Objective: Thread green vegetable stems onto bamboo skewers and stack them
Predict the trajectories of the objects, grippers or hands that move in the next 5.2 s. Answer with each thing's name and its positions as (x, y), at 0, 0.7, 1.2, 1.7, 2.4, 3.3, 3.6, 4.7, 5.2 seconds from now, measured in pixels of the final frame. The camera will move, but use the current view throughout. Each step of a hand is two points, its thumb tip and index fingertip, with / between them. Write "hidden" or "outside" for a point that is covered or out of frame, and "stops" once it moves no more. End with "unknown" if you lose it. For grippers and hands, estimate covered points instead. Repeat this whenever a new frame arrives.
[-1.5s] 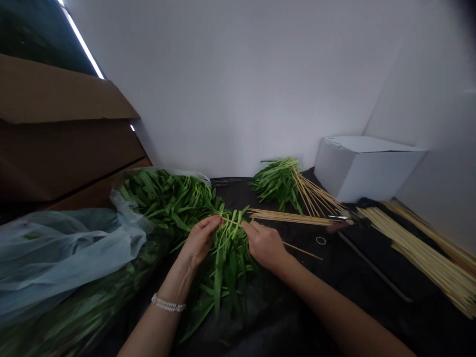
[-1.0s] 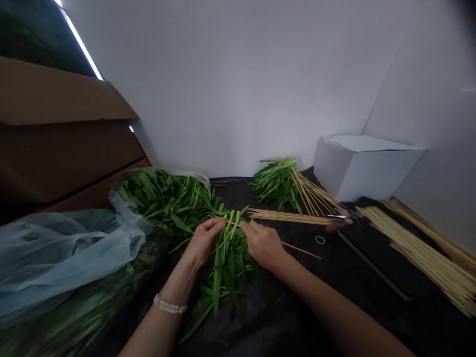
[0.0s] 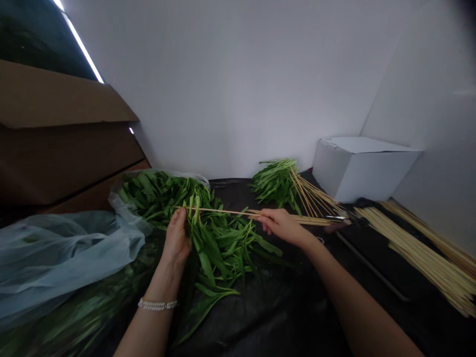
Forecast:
bamboo skewer with green stems: (229, 212) (282, 171) (305, 178) (307, 184) hidden hidden hidden hidden hidden
leafy green stem: (193, 230) (240, 153) hidden hidden hidden hidden hidden hidden hidden
left hand: (187, 207)/(189, 210) (222, 225)/(219, 214) (222, 224)/(220, 215) (222, 224)/(221, 219) (221, 223)/(220, 221) (209, 221)/(216, 212) (220, 235)/(236, 229) (246, 259)/(246, 261) (240, 268)/(242, 267)
right hand: (259, 218)/(258, 226) (290, 191)/(286, 189) (311, 191)/(310, 185) (310, 198)/(311, 187) (275, 220)/(275, 222) (266, 211)/(264, 213) stops

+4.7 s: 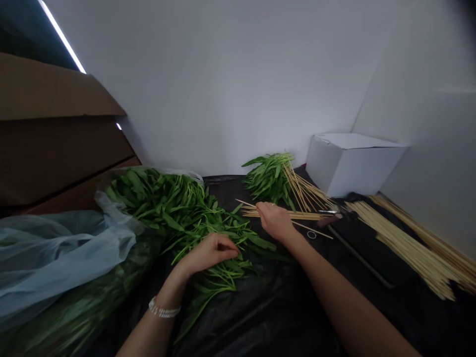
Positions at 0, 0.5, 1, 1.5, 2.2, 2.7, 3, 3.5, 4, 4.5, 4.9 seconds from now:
bamboo skewer: (284, 218) (284, 219) (284, 219) (285, 218) (271, 221) (267, 228) (267, 228) (267, 229) (268, 230) (267, 232) (266, 234)
leafy green stem: hidden (228, 263) (229, 263) (209, 223) (210, 232) (211, 235) (212, 235) (212, 235) (213, 236) (216, 238) (218, 240)
left hand: (239, 256)/(240, 258) (234, 265)/(236, 263) (235, 265)/(243, 264) (198, 212)/(198, 210) (208, 215)/(208, 209) (210, 215)/(210, 211) (211, 216)/(210, 211) (213, 216)/(211, 212) (215, 217)/(214, 216) (218, 220)/(217, 219) (221, 221)/(221, 224)
right hand: (260, 210)/(258, 212) (260, 211)/(258, 212) (260, 211)/(258, 212) (260, 209)/(258, 211) (250, 216)/(243, 209) (244, 225)/(234, 218) (245, 225)/(234, 218) (243, 227)/(234, 219) (243, 227)/(234, 219) (242, 229)/(233, 220) (240, 230)/(232, 222)

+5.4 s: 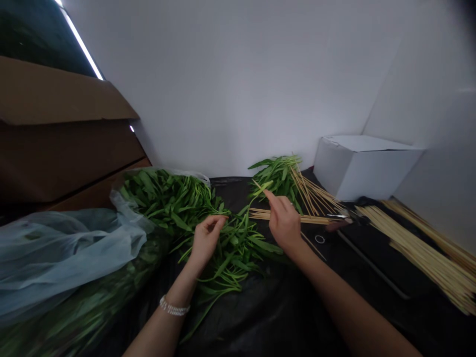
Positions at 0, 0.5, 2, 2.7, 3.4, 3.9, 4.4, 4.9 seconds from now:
bamboo skewer: (289, 220) (289, 226) (280, 228) (278, 220) (275, 232) (277, 233) (278, 236) (276, 239)
leafy green stem: (250, 203) (261, 222) (245, 216) (254, 220) (231, 237) stops
leafy green stem: hidden (240, 241) (235, 219) (197, 233) (217, 243) (218, 244) (222, 246) (224, 250)
left hand: (227, 219)/(229, 219) (246, 244)/(246, 240) (208, 213)/(206, 210) (213, 213)/(214, 211) (223, 217)/(221, 213) (222, 218)/(220, 214) (226, 221)/(226, 219) (230, 224)/(229, 223)
right hand: (274, 207)/(263, 192) (266, 214)/(263, 206) (260, 214)/(252, 211) (262, 212)/(255, 202) (251, 228)/(240, 218) (250, 230)/(240, 218) (249, 231)/(239, 221) (248, 233)/(237, 224)

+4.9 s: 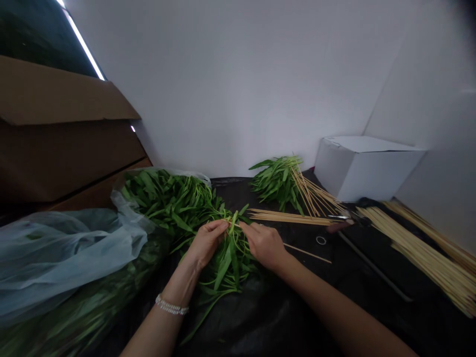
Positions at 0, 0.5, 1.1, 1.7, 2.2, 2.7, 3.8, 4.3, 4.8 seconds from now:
bamboo skewer: (277, 240) (277, 236) (300, 220) (284, 219) (274, 231) (277, 234) (278, 239) (279, 240) (283, 243)
leafy green stem: (225, 251) (227, 249) (259, 203) (258, 232) hidden hidden hidden hidden hidden
leafy green stem: hidden hidden (225, 235) (215, 232) (218, 238) (219, 238) (220, 239) stops
left hand: (231, 225)/(230, 223) (229, 221)/(231, 220) (232, 228)/(230, 227) (220, 217)/(220, 210) (228, 222)/(226, 216) (224, 218)/(223, 214) (227, 220)/(225, 216) stops
right hand: (249, 234)/(238, 224) (251, 228)/(242, 219) (279, 202)/(272, 189) (266, 214)/(255, 202) (252, 228)/(240, 217) (253, 230)/(240, 218) (251, 233)/(239, 220) stops

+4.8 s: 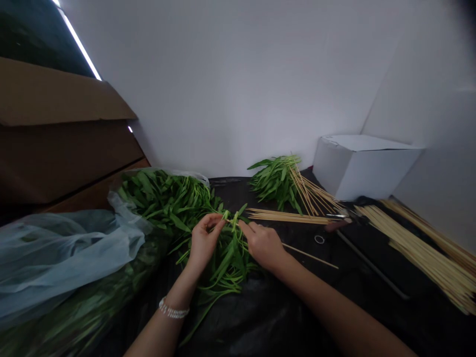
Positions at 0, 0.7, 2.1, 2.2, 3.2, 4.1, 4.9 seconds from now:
bamboo skewer: (281, 243) (280, 238) (295, 221) (295, 221) (296, 212) (274, 231) (275, 233)
leafy green stem: hidden hidden (235, 243) (235, 243) (215, 229) (212, 247) (213, 247)
left hand: (227, 221)/(223, 218) (229, 221)/(227, 214) (243, 243)/(247, 237) (241, 244)/(247, 240) (202, 211)/(199, 210) (218, 218)/(218, 212) (220, 218)/(220, 215)
right hand: (248, 236)/(239, 222) (252, 229)/(242, 217) (270, 208)/(259, 195) (270, 208)/(258, 196) (280, 202)/(273, 188) (252, 229)/(239, 218) (251, 231)/(238, 219)

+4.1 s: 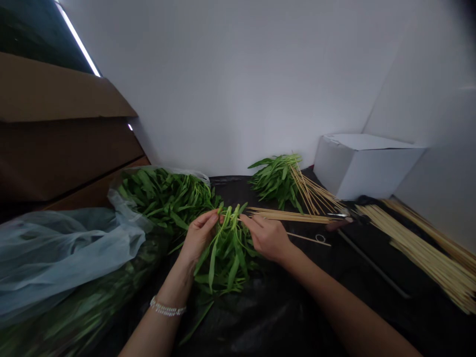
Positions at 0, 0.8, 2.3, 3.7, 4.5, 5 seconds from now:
bamboo skewer: (275, 230) (276, 232) (275, 242) (274, 241) (303, 213) (294, 212)
leafy green stem: (213, 246) (214, 245) (216, 251) (217, 248) (263, 184) hidden
left hand: (219, 216)/(219, 211) (221, 217)/(221, 213) (234, 225)/(233, 223) (228, 220)/(231, 217) (220, 217)/(221, 221) (240, 295)/(245, 285)
right hand: (253, 228)/(240, 217) (252, 230)/(239, 217) (247, 236)/(238, 232) (245, 233)/(238, 229) (291, 196)/(283, 180) (281, 203)/(271, 185)

